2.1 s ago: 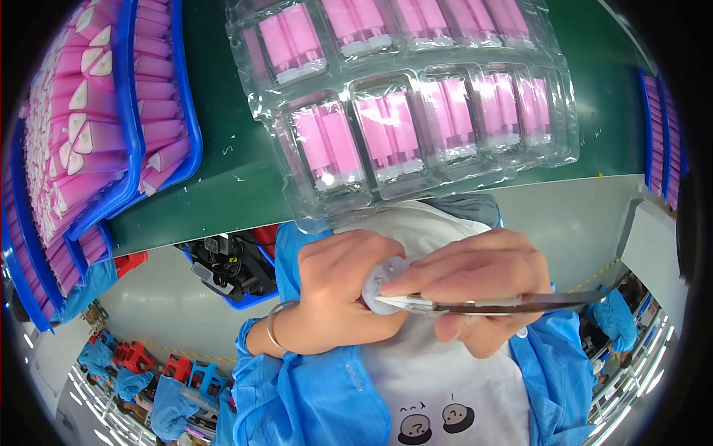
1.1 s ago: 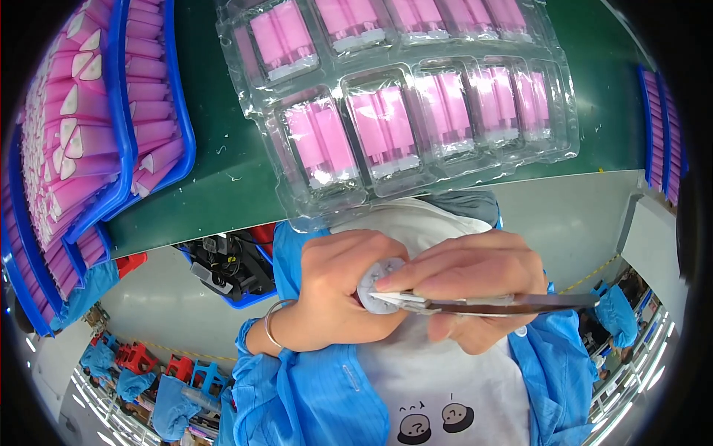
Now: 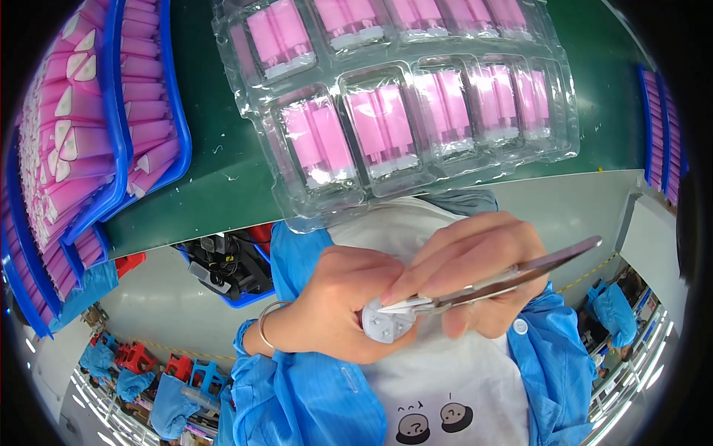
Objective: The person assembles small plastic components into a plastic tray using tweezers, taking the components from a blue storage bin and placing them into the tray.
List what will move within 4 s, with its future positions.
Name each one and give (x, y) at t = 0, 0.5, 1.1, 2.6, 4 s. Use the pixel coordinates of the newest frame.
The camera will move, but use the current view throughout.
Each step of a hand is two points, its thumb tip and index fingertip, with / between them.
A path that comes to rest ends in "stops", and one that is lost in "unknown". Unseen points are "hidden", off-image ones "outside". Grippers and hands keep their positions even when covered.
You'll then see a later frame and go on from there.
metal tweezers with white tips: (494, 285) (494, 283) (490, 306) (504, 314) (536, 266)
left hand: (408, 322)/(402, 305) (420, 324)/(411, 302) (409, 312)/(408, 292) (397, 371)/(415, 340) (413, 347)/(412, 324)
right hand: (432, 345)/(426, 293) (440, 340)/(431, 287) (419, 346)/(425, 293) (442, 374)/(438, 317) (477, 318)/(484, 285)

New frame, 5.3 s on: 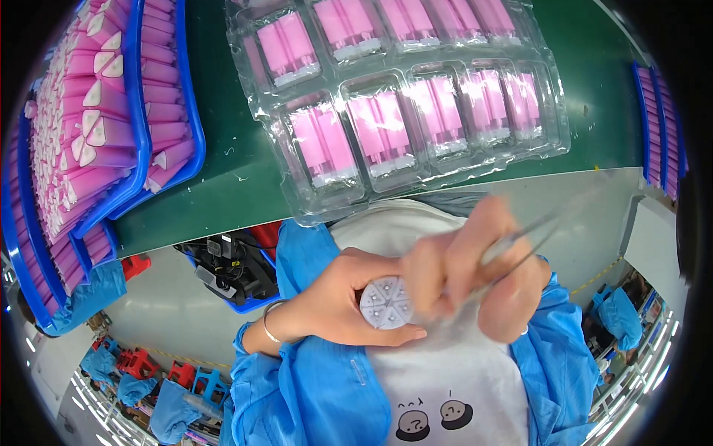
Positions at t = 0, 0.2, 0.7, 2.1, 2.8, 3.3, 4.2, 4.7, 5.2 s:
metal tweezers with white tips: (529, 240) (485, 277) (486, 297) (479, 282) (467, 281) (473, 318) (480, 271) (482, 304) (485, 290)
bundle of pink parts with grey caps: (387, 303) (376, 308) (383, 309) (379, 280) (385, 271) (391, 274) (398, 331) (396, 315) (379, 285)
left hand: (412, 345)/(414, 318) (411, 337)/(407, 300) (405, 318)/(404, 292) (387, 289)/(384, 248) (396, 279)/(388, 248) (400, 287)/(400, 252) (409, 361)/(412, 340) (411, 343)/(417, 321) (418, 300)/(403, 267)
right hand: (506, 296)/(457, 267) (431, 344)/(408, 302) (424, 355)/(419, 298) (409, 331)/(412, 270) (395, 308)/(407, 264) (405, 349)/(405, 299) (430, 333)/(424, 300) (415, 332)/(408, 285) (444, 358)/(421, 283)

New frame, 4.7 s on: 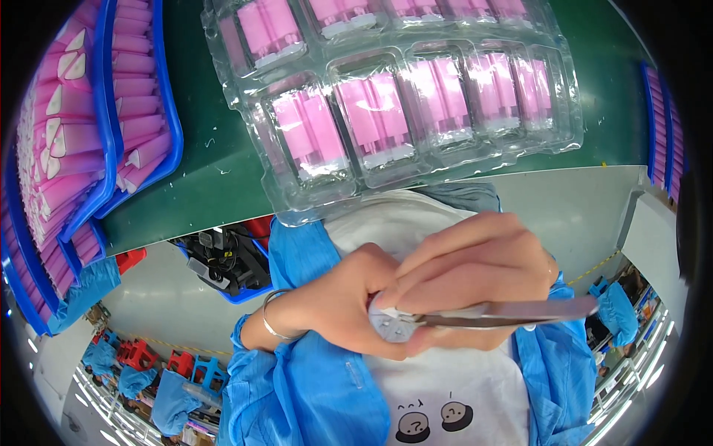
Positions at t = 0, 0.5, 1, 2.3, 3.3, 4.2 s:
metal tweezers with white tips: (488, 316) (494, 306) (496, 314) (502, 302) (500, 313) (492, 291)
bundle of pink parts with grey caps: (393, 318) (375, 288) (383, 289) (389, 306) (405, 314) (406, 332)
left hand: (409, 348)/(415, 325) (417, 303)/(402, 270) (409, 303)/(403, 269) (403, 351)/(437, 301) (412, 354)/(430, 328) (393, 380)/(410, 356)
right hand: (414, 343)/(408, 293) (445, 378)/(423, 295) (436, 379)/(434, 303) (442, 367)/(433, 308) (439, 358)/(433, 314) (434, 349)/(424, 311)

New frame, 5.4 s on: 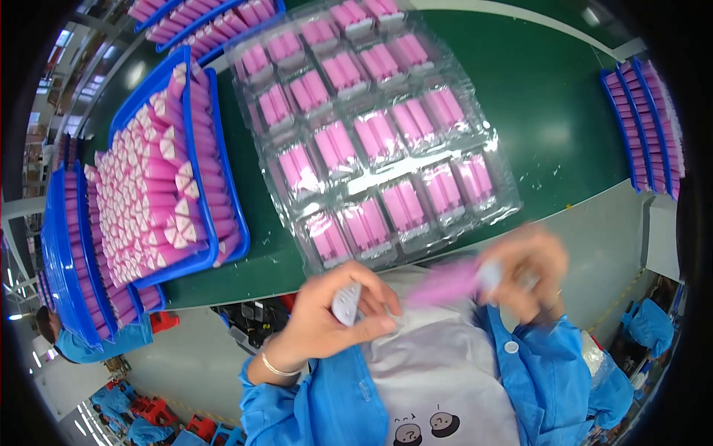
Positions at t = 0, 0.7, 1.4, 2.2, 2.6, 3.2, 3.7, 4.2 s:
metal tweezers with white tips: (526, 279) (322, 8) (506, 110) (189, 59) (179, 66) (162, 94) (166, 42) (370, 349)
bundle of pink parts with grey caps: (349, 302) (289, 32) (284, 46) stops
bundle of pink parts with grey caps: hidden hidden hidden (108, 143) (97, 287) (281, 360) (283, 326) (348, 317)
left hand: (394, 329)/(380, 298) (301, 9)/(285, 7) (97, 136)/(88, 112) (107, 130)/(102, 127) (76, 289)/(85, 250) (280, 374)/(290, 348) (298, 330)/(307, 331) (370, 354)/(364, 308)
right hand: (471, 290)/(480, 254) (332, 23)/(334, 3) (484, 110)/(487, 106) (182, 80)/(194, 71) (183, 82)/(205, 62) (180, 91)/(186, 76) (154, 92)/(177, 75) (364, 347)/(372, 308)

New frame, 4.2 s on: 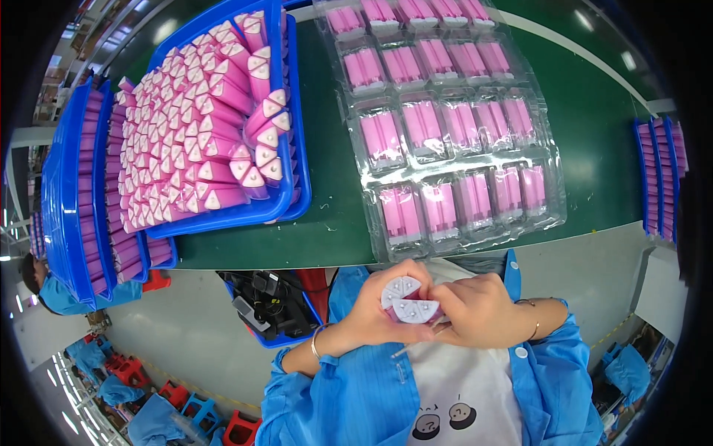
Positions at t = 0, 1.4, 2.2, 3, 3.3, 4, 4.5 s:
metal tweezers with white tips: (423, 338) (465, 310) (514, 323) (494, 315) (494, 316) (499, 308) (498, 322)
bundle of pink parts with grey caps: (408, 302) (426, 329) (420, 328) (428, 324) (429, 324) (435, 341) (437, 338)
left hand: (435, 341)/(426, 293) (448, 361)/(451, 328) (443, 353)/(440, 327) (446, 334)/(442, 312) (445, 332)/(441, 311) (452, 357)/(453, 337) (453, 356)/(456, 335)
right hand: (416, 335)/(431, 295) (458, 323)/(451, 304) (469, 357)/(467, 327) (456, 355)/(457, 317) (455, 352)/(456, 315) (464, 353)/(458, 316) (456, 337)/(459, 316)

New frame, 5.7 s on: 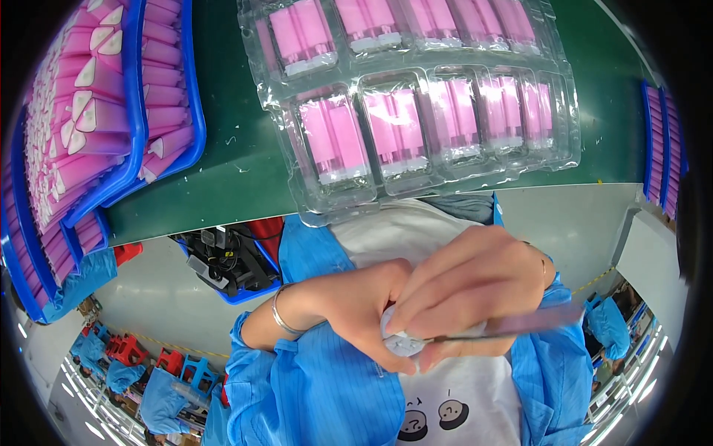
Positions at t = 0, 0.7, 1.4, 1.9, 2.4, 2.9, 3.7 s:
metal tweezers with white tips: (490, 329) (495, 308) (510, 302) (496, 310) (498, 281) (493, 293) (489, 286)
bundle of pink parts with grey caps: (403, 331) (397, 320) (392, 312) (395, 308) (385, 277) stops
left hand: (406, 373)/(414, 342) (408, 369)/(434, 332) (407, 359)/(430, 325) (419, 339)/(432, 302) (405, 273)/(397, 244) (402, 282)/(386, 240) (395, 285)/(388, 239)
right hand: (429, 360)/(419, 323) (437, 374)/(430, 318) (428, 366)/(427, 318) (413, 351)/(426, 299) (422, 324)/(436, 265) (415, 337)/(431, 276) (418, 333)/(435, 269)

